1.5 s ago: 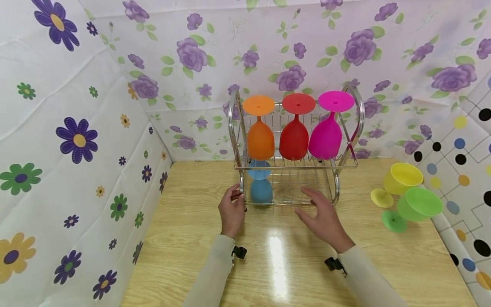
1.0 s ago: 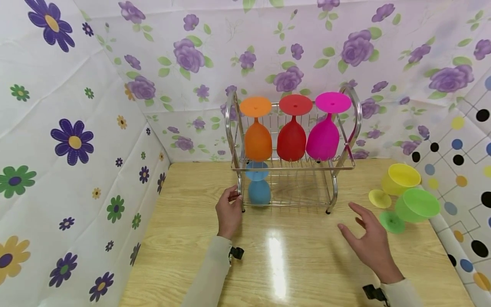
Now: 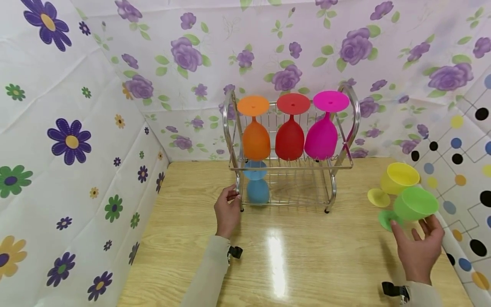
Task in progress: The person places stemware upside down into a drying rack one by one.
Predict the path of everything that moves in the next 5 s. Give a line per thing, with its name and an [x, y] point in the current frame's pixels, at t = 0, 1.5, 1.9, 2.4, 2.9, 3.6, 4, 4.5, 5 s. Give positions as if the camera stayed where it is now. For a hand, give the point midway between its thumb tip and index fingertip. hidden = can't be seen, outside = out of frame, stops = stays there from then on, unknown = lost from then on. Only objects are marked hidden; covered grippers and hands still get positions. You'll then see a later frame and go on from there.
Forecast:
green plastic goblet: [411, 206] [391, 210] [381, 210] [360, 213] [332, 219] [308, 227] [301, 234] [296, 237] [296, 236]
left hand: [237, 189] [236, 190] [235, 191] [241, 198] [257, 207] [273, 218] [284, 226] stops
right hand: [404, 215] [387, 210] [377, 209] [357, 212] [329, 218] [305, 227] [296, 233] [290, 237] [291, 235]

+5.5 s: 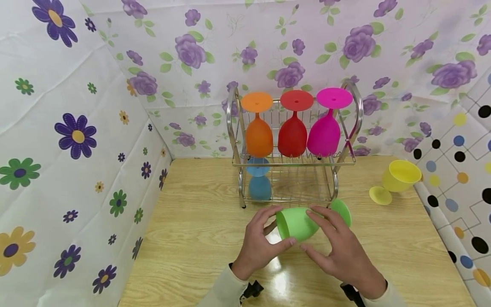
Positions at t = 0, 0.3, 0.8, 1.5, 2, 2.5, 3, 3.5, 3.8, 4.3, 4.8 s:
green plastic goblet: [302, 223] [303, 217] [305, 212] [311, 219] [308, 217] [307, 211] [304, 207] [299, 199] [296, 196] [293, 192] [290, 188]
left hand: [286, 219] [283, 215] [281, 214] [284, 217] [280, 214] [267, 205] [254, 195] [243, 188] [240, 185] stops
right hand: [301, 225] [309, 221] [316, 214] [314, 212] [312, 210] [309, 207] [304, 201] [296, 195] [291, 193] [288, 189] [284, 184]

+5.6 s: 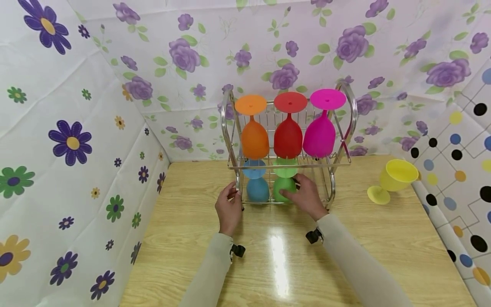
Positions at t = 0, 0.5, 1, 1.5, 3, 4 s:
right hand: [280, 182] [280, 183] [291, 183] [310, 185] [397, 180] [394, 173]

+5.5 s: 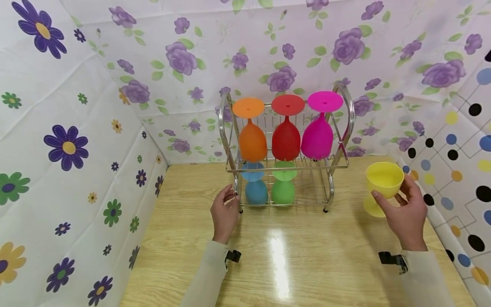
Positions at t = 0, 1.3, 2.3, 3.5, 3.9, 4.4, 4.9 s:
yellow plastic goblet: [383, 184] [331, 206] [298, 222] [298, 215] [299, 209] [307, 216] [308, 215]
left hand: [233, 189] [253, 206] [286, 218] [278, 215] [277, 215] [282, 220] [281, 219]
right hand: [380, 182] [327, 205] [292, 225] [305, 216] [312, 212] stops

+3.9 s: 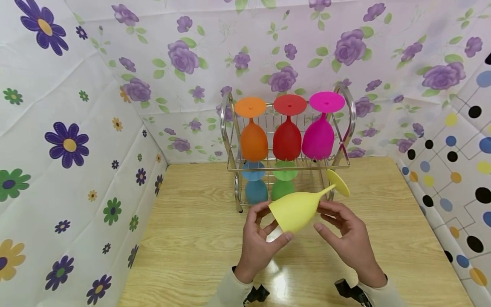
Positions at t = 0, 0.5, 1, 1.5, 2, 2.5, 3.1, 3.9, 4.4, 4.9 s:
yellow plastic goblet: [300, 209] [308, 215] [309, 215] [307, 213] [312, 208] [315, 202] [315, 196] [313, 190] [311, 186] [309, 184]
left hand: [277, 215] [283, 220] [282, 219] [263, 211] [241, 196] [236, 191] stops
right hand: [313, 212] [309, 211] [309, 211] [307, 212] [311, 205] [314, 200] [312, 195] [309, 189] [307, 184] [305, 181]

